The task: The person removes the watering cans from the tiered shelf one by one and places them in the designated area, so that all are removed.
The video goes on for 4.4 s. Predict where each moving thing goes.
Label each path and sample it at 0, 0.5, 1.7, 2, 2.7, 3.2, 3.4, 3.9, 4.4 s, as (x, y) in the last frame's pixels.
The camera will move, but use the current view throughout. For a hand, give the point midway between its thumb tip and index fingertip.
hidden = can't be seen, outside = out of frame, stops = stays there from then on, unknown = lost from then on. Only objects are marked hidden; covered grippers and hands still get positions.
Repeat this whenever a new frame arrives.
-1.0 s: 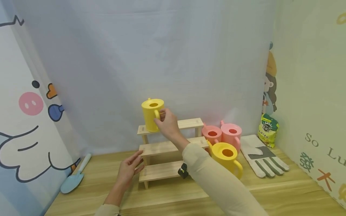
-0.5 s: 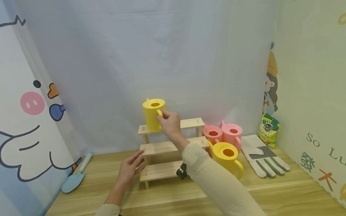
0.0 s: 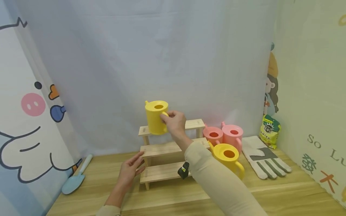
yellow watering can: (157, 118) (157, 118) (157, 118) (158, 118) (163, 116) (170, 115) (175, 115) (190, 118) (217, 118)
right hand: (161, 115) (161, 115) (162, 114) (162, 114) (167, 115) (176, 114) (182, 113) (198, 115) (225, 115)

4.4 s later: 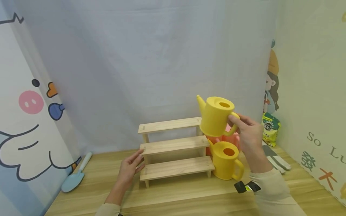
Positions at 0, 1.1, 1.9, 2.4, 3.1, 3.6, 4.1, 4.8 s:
yellow watering can: (217, 116) (251, 132) (255, 142) (252, 147) (249, 154) (248, 157) stops
right hand: (225, 114) (258, 131) (263, 140) (260, 146) (258, 153) (258, 156) (254, 160) (256, 150)

